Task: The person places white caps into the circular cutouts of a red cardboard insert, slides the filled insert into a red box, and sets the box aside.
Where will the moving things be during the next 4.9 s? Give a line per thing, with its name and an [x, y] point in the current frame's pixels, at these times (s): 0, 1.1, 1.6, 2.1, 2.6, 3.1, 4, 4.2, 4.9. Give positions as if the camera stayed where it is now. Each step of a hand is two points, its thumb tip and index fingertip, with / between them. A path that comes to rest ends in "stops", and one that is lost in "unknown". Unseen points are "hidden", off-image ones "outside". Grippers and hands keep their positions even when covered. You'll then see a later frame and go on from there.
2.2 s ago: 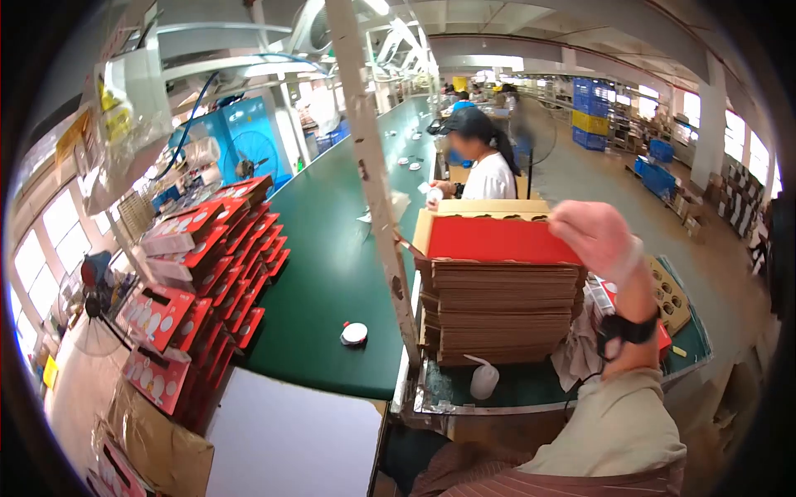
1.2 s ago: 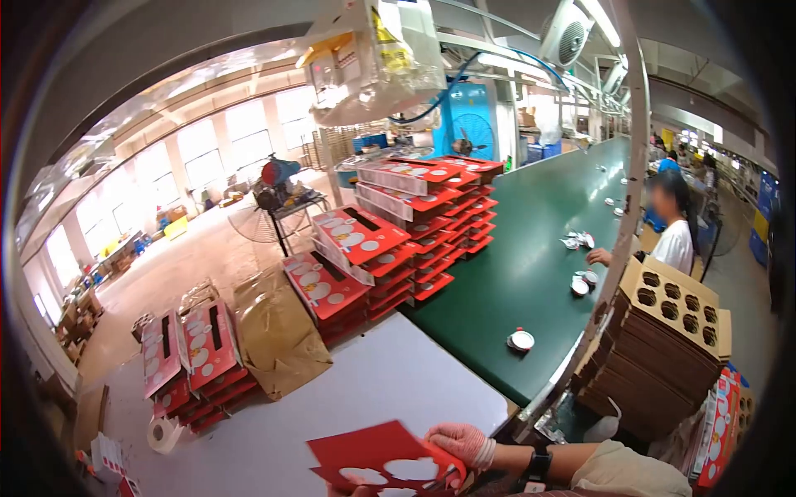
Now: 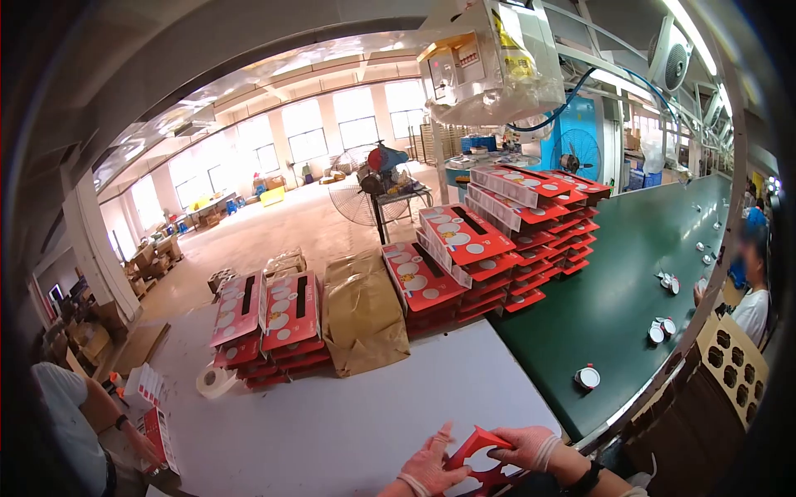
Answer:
red cardboard insert with round cutouts: [479, 468] [429, 458] [429, 461] [448, 464] [449, 477] [448, 486] stops
white round cap: [587, 378] [587, 378] [579, 381] [535, 404] [483, 443] [472, 449] [473, 460] [471, 461] [473, 467]
left hand: [472, 473]/[458, 431] [411, 430]/[404, 419] [423, 431]/[416, 423] [454, 426]/[439, 410] [454, 426]/[441, 419] [453, 431]/[450, 430] [464, 452]/[458, 439] [461, 463]/[452, 436] [471, 469]/[451, 438]
right hand: [486, 457]/[485, 438] [493, 422]/[497, 405] [577, 385]/[590, 382] [534, 405]/[541, 386] [484, 440]/[487, 423] [468, 446]/[476, 438] [470, 450]/[480, 428] [482, 459]/[490, 428] [486, 468]/[492, 442]

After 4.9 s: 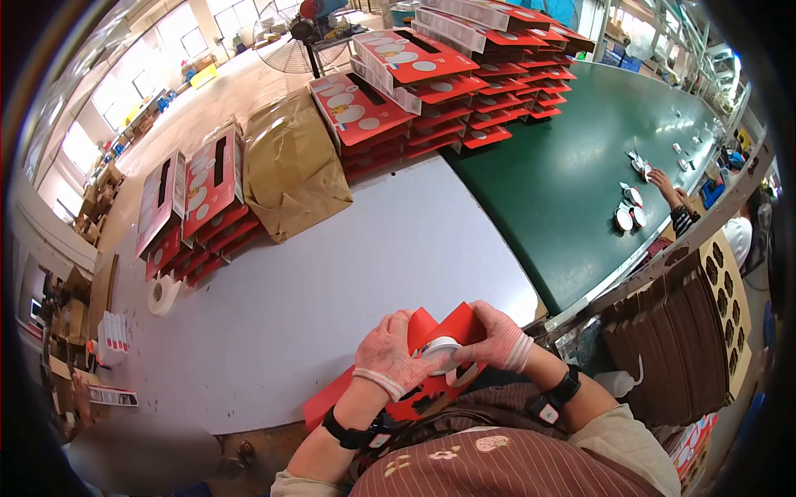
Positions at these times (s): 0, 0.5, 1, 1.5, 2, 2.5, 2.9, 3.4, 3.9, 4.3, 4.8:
red cardboard insert with round cutouts: [408, 388] [414, 391] [410, 396] [405, 385] [403, 324] [401, 321] [404, 331] [405, 336] [401, 347] [395, 348] [395, 348]
white round cap: [440, 353] [441, 355] [438, 359] [435, 354] [454, 294] [447, 292] [447, 293] [435, 294] [443, 309] [426, 312] [426, 313]
left hand: [439, 358]/[409, 314] [441, 361]/[410, 317] [437, 358]/[405, 321] [422, 357]/[398, 315] [427, 353]/[413, 328] [433, 341]/[428, 338] [446, 340]/[446, 339] [443, 343]/[440, 343] [452, 357]/[452, 354] [417, 323]/[413, 335] [421, 328]/[410, 337]
right hand: [457, 357]/[462, 318] [461, 368]/[454, 345] [458, 361]/[450, 345] [455, 354]/[446, 337] [464, 299]/[467, 286] [469, 303]/[465, 284] [465, 306]/[460, 304] [473, 284]/[472, 278] [458, 311]/[470, 269] [445, 308]/[454, 257] [447, 326]/[461, 269]

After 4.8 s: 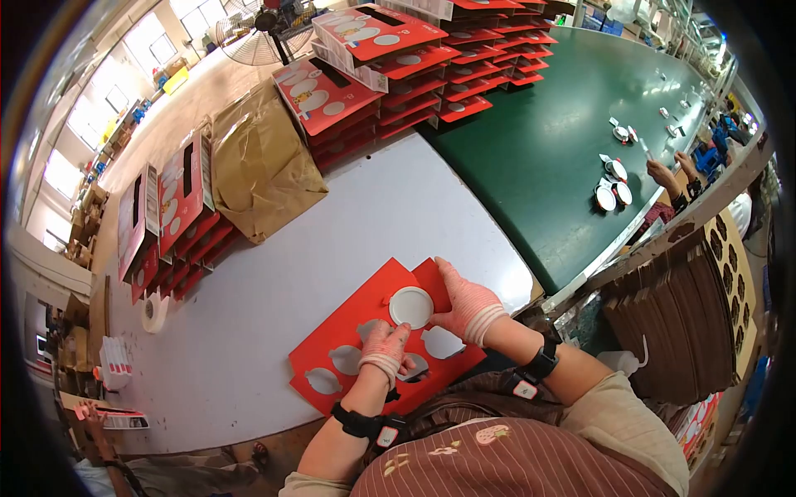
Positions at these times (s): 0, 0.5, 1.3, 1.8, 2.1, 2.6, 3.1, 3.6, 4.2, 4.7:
red cardboard insert with round cutouts: [381, 348] [371, 323] [368, 279] [355, 290] [355, 290] [355, 290] [364, 299] [365, 313] [367, 322] [368, 320]
white round cap: [410, 307] [375, 280] [398, 253] [399, 251] [399, 251] [399, 251] [411, 259] [410, 269] [407, 274] [410, 279]
white round cap: [606, 198] [606, 198] [572, 182] [451, 290] [438, 366] [455, 324] [430, 290] [429, 304] [429, 307] [427, 313]
left hand: [407, 323]/[398, 332] [374, 296]/[363, 302] [373, 286]/[359, 264] [441, 315]/[431, 271] [433, 369]/[431, 330] [406, 315]/[394, 297] [401, 307]/[394, 295] [412, 318]/[406, 314] [421, 325]/[410, 321] [420, 322]/[409, 322]
right hand: [433, 322]/[443, 258] [508, 220]/[515, 208] [572, 192]/[583, 194] [463, 298]/[468, 275] [453, 357]/[453, 335] [462, 318]/[463, 307] [437, 281]/[444, 274] [440, 296]/[445, 292] [440, 299]/[433, 294] [440, 299]/[456, 274]

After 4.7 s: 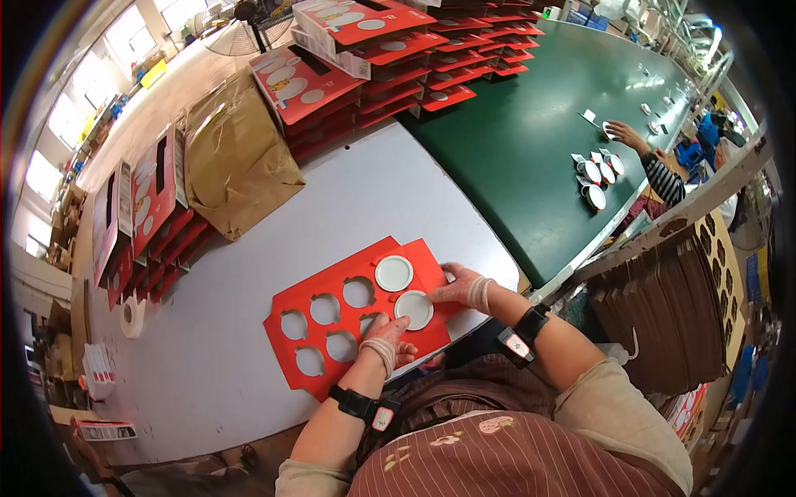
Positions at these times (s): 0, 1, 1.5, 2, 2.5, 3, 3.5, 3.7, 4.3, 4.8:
red cardboard insert with round cutouts: [352, 318] [352, 307] [366, 304] [353, 311] [352, 312] [352, 312] [352, 312] [348, 311] [362, 324] [363, 329]
white round cap: [596, 196] [596, 196] [588, 198] [576, 199] [431, 270] [397, 337] [392, 329] [394, 299] [375, 292] [372, 299]
left hand: [406, 318]/[394, 319] [398, 315]/[393, 323] [399, 322]/[392, 318] [372, 342]/[364, 325] [403, 317]/[387, 275] [385, 352]/[372, 322] [384, 340]/[371, 318] [354, 306]/[339, 287] [346, 307]/[342, 301] [358, 318]/[350, 311]
right hand: [426, 295]/[441, 267] [429, 303]/[440, 284] [583, 185]/[598, 191] [569, 193]/[588, 200] [438, 266]/[439, 231] [402, 351]/[390, 322] [393, 330]/[388, 308] [391, 294]/[393, 283] [375, 282]/[381, 271] [379, 295]/[378, 286]

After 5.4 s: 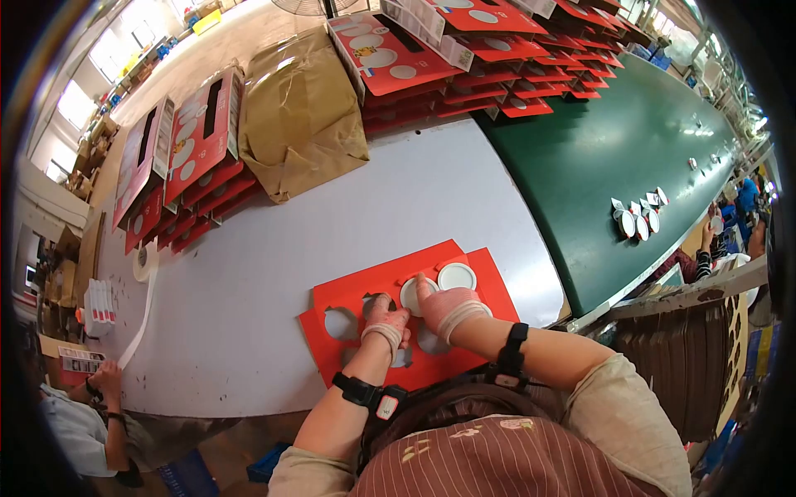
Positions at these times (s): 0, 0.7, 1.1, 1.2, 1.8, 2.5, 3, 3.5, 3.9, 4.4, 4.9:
red cardboard insert with round cutouts: [403, 324] [391, 309] [395, 301] [397, 300] [391, 307] stops
white round cap: [456, 280] [439, 273] [428, 271] [429, 273] [429, 272] [444, 272] stops
white round cap: [462, 320] [452, 315] [439, 314] [441, 314] [441, 314] [457, 308] [457, 308] [460, 305] stops
white round cap: [418, 296] [398, 287] [391, 284] [392, 286] [393, 284] [405, 284] stops
white round cap: [628, 224] [628, 224] [616, 227] [616, 228] [581, 201] [465, 336] [442, 347] [432, 319] [426, 324] stops
left hand: [405, 312]/[396, 301] [385, 296]/[378, 297] [377, 299]/[365, 284] [381, 300]/[368, 285] [366, 306]/[354, 285] [451, 356]/[456, 322] [431, 360]/[419, 332] [400, 332]/[394, 328] [405, 340]/[396, 331] [412, 343]/[405, 329] [412, 337]/[405, 330]
right hand: [433, 308]/[424, 275] [554, 248]/[556, 239] [625, 231]/[626, 244] [623, 228]/[627, 241] [595, 212]/[600, 207] [486, 348]/[484, 321] [459, 343]/[455, 330] [443, 313]/[447, 302] [434, 320]/[441, 311] [434, 323]/[443, 312] [441, 328]/[443, 316]

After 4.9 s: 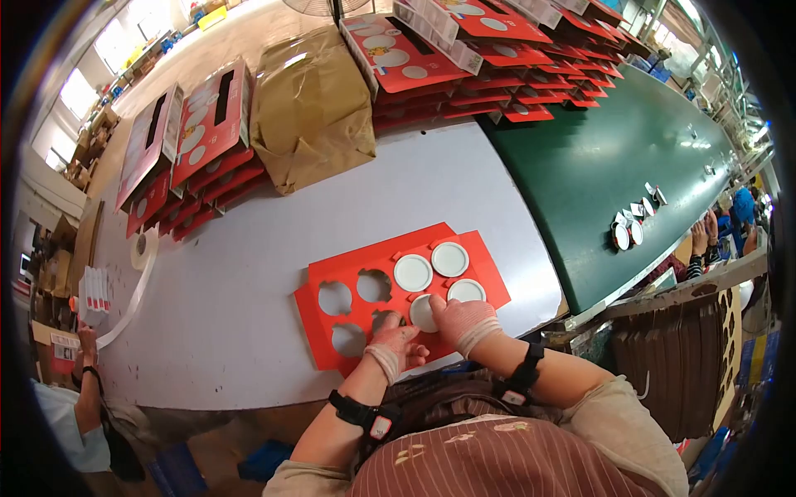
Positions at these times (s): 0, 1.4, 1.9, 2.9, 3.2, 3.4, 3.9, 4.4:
red cardboard insert with round cutouts: [398, 302] [416, 277] [429, 277] [407, 285] [414, 296] [423, 304] [425, 315] [428, 315]
white round cap: [449, 258] [460, 245] [479, 240] [459, 245] [467, 245] [478, 258] [478, 270] [479, 268]
white round cap: [466, 294] [470, 285] [491, 276] [496, 288] [497, 291] [497, 293] [498, 303] [500, 301]
white round cap: [413, 272] [422, 256] [441, 250] [422, 255] [431, 254] [434, 258] [440, 267] [446, 276]
white round cap: [427, 313] [431, 298] [452, 289] [431, 305] [455, 310] [461, 318] [462, 328] [463, 328]
white round cap: [621, 236] [555, 231] [461, 317] [446, 291] [422, 284] [415, 286] [411, 301] [412, 302]
left hand: [416, 328]/[409, 321] [400, 318]/[395, 290] [461, 333]/[466, 292] [360, 272]/[359, 271] [375, 291]/[360, 278] [384, 303]/[370, 286] [390, 318]/[382, 304] [394, 319]/[388, 307]
right hand: [445, 319]/[446, 307] [573, 226]/[584, 223] [473, 329]/[482, 296] [458, 280]/[459, 269] [434, 269]/[437, 267] [422, 271]/[427, 264] [421, 291]/[415, 285] [423, 293]/[420, 274]

